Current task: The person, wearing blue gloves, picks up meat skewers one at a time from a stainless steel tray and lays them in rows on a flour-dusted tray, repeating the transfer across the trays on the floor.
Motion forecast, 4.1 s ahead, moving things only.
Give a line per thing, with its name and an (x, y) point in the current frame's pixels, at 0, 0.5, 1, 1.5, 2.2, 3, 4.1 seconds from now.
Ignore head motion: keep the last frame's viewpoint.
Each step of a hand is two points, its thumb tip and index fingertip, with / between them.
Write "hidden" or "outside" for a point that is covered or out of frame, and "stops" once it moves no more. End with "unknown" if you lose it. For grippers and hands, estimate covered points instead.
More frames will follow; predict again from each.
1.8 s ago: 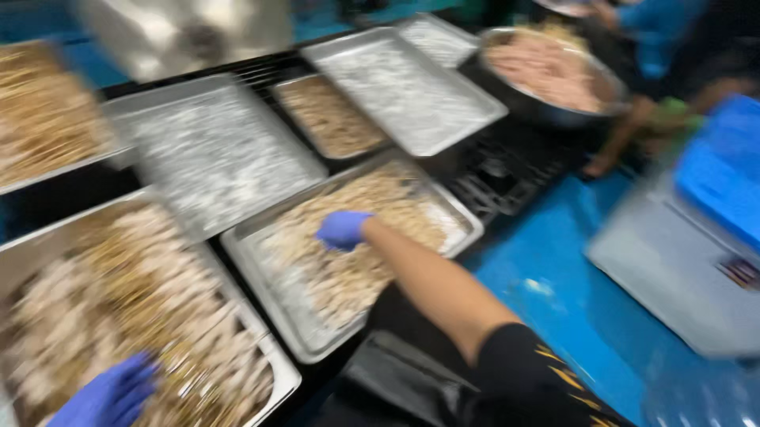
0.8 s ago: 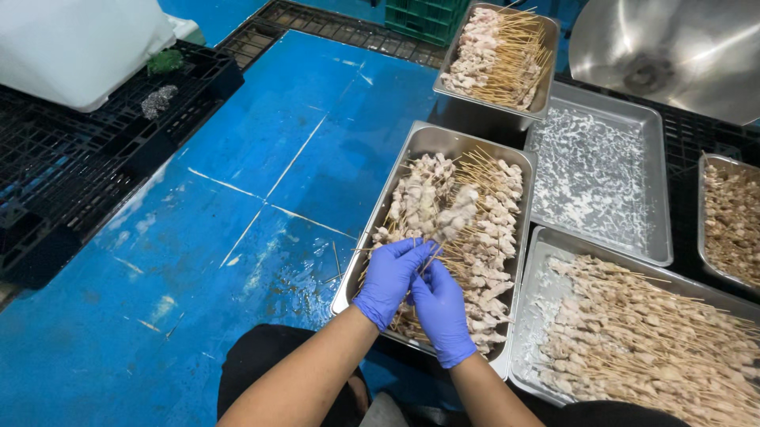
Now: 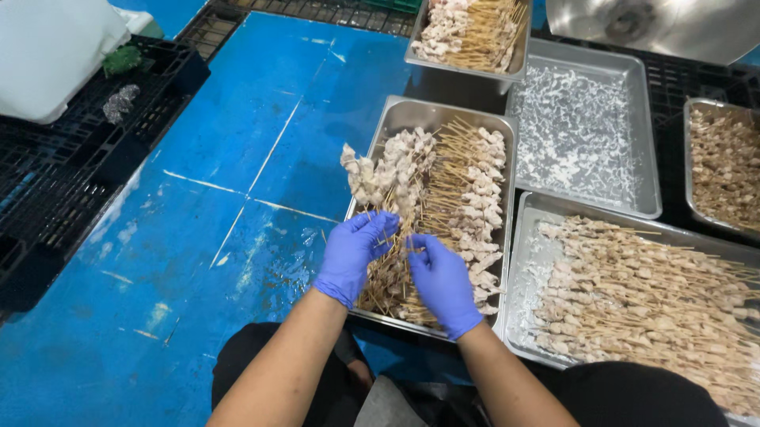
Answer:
bunch of meat skewers: (374, 184) (370, 196) (414, 216) (426, 214) (430, 217) (414, 205) (424, 219)
left hand: (381, 216)/(390, 216) (382, 227)/(390, 225) (422, 254)/(428, 256) (425, 252)/(430, 251) (432, 256)/(440, 259) (416, 243)/(427, 241) (430, 256)/(432, 255)
right hand: (411, 257)/(412, 244) (422, 268)/(417, 262) (453, 270)/(476, 237) (439, 265)/(431, 272) (437, 258)/(461, 229) (433, 265)/(421, 266) (428, 269)/(423, 271)

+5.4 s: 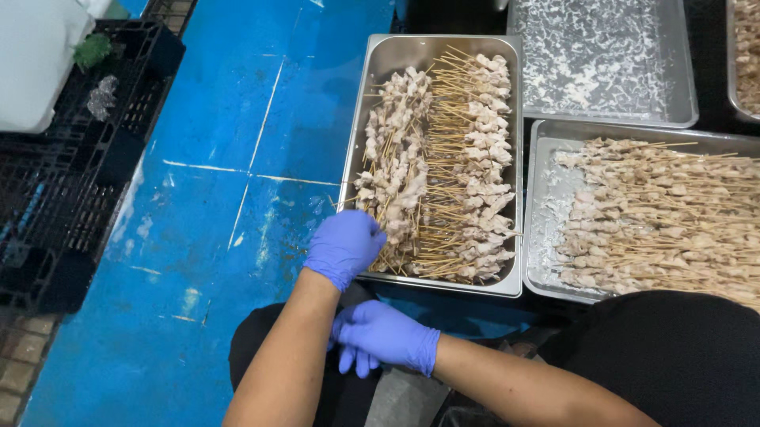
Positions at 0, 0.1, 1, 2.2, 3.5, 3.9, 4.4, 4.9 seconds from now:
small bunch of meat skewers: hidden hidden hidden (607, 245) (435, 191) (422, 188) (453, 207) (453, 209)
left hand: (382, 236)/(370, 240) (381, 246)/(372, 250) (450, 254)/(448, 236) (486, 240)/(481, 221) (427, 231)/(430, 229) (383, 232)/(380, 236) (392, 251)/(370, 259) (394, 222)/(404, 226)
right hand: (332, 329)/(332, 346) (337, 341)/(334, 353) (567, 202)/(573, 209) (637, 261)/(638, 261) (443, 243)/(435, 240) (441, 230)/(438, 227) (444, 248)/(442, 245) (431, 267)/(425, 260)

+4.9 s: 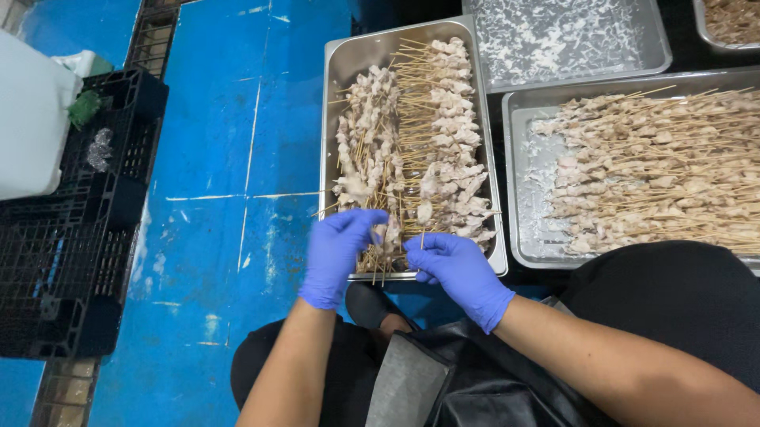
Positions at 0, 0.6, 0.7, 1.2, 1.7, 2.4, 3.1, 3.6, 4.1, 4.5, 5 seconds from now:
bunch of meat skewers: hidden hidden hidden hidden hidden (592, 190) (595, 186) (583, 174) (586, 170) (595, 172) (536, 136)
left hand: (371, 218)/(383, 220) (346, 223)/(357, 233) (347, 228)/(348, 241) (383, 243)/(382, 232) (405, 227)/(398, 210) (425, 232)/(422, 217) (433, 224)/(428, 201) (436, 228)/(430, 210) (473, 264)/(468, 253) (508, 298)/(504, 286) (505, 300)/(508, 288)
right hand: (415, 254)/(410, 249) (381, 328)/(379, 327) (381, 339)/(379, 332) (413, 352)/(410, 336) (622, 135)/(618, 124) (627, 210)/(631, 171) (629, 203)/(643, 171) (618, 176)/(625, 171) (631, 190)/(632, 191) (658, 178)/(662, 186) (602, 155)/(598, 160)

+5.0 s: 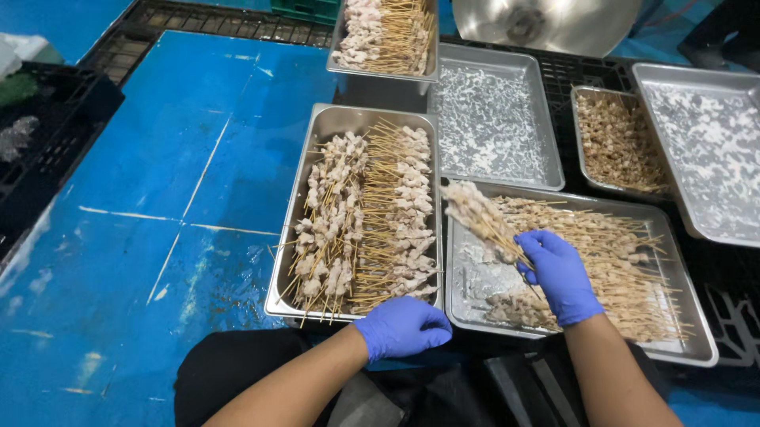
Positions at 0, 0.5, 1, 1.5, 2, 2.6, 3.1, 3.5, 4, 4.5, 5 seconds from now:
bunch of meat skewers: (477, 216) (523, 202) (500, 206) (419, 201) (327, 153) (288, 158) (261, 173) (285, 170) (308, 175) (315, 190) (311, 193)
left hand: (445, 340)/(447, 332) (449, 339)/(449, 331) (441, 354)/(444, 339) (445, 260)/(452, 268) (339, 228)/(346, 224) (274, 214)/(272, 209) (248, 217)/(251, 216) (271, 205)/(273, 206) (293, 213)/(299, 213) (294, 219)/(302, 221) (294, 222)/(304, 221)
right hand: (521, 237)/(517, 241) (550, 232)/(545, 237) (534, 233)/(530, 239) (458, 231)/(454, 230) (353, 207)/(352, 205) (312, 205)/(307, 204) (352, 190)/(352, 194) (314, 186)/(314, 194) (311, 194)/(316, 199) (307, 236)/(324, 250) (316, 232)/(314, 240)

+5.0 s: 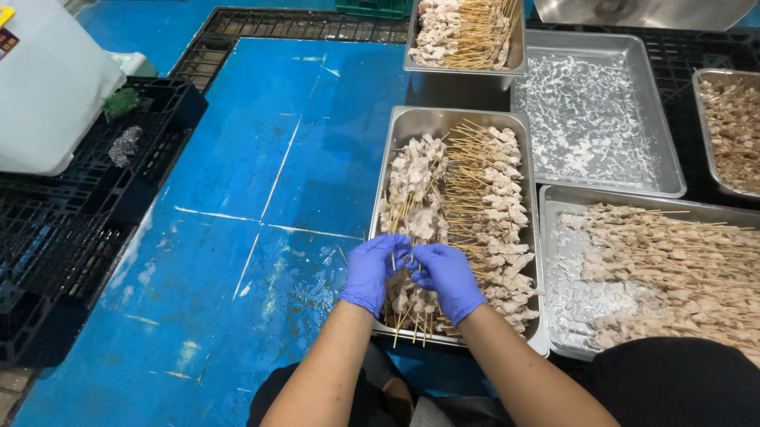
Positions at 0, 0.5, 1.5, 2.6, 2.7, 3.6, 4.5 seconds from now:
bunch of meat skewers: (410, 208) (409, 199) (393, 181) (376, 172) (377, 173) (390, 178) (403, 176)
left hand: (392, 237)/(401, 236) (404, 241)/(411, 240) (386, 225)/(392, 222) (378, 222)/(385, 220) (380, 223)/(387, 221) (391, 226)/(398, 226) (399, 225)/(408, 226)
right hand: (417, 249)/(413, 257) (408, 255)/(405, 259) (404, 225)/(394, 228) (429, 205)/(422, 208) (425, 168)/(421, 172) (423, 149)/(419, 160) (422, 195)/(420, 199)

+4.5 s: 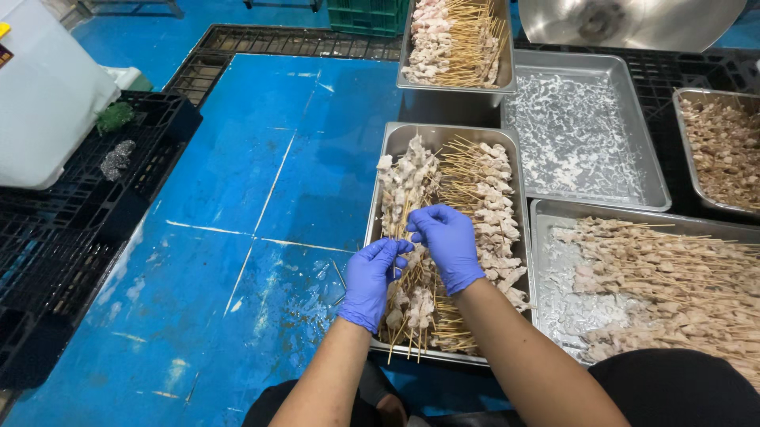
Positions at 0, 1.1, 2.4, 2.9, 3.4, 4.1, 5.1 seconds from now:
bunch of meat skewers: (398, 193) (392, 207) (401, 208) (406, 207) (407, 208) (347, 196) (342, 194)
left hand: (394, 242)/(404, 243) (396, 247)/(402, 248) (408, 252)/(415, 250) (410, 257)/(415, 254) (412, 257)/(418, 258) (373, 238)/(376, 234) (368, 232)/(373, 230)
right hand: (417, 212)/(415, 216) (455, 235)/(451, 238) (438, 249)/(431, 250) (434, 256)/(426, 253) (422, 266)/(417, 262) (420, 178)/(415, 183) (427, 230)/(418, 227)

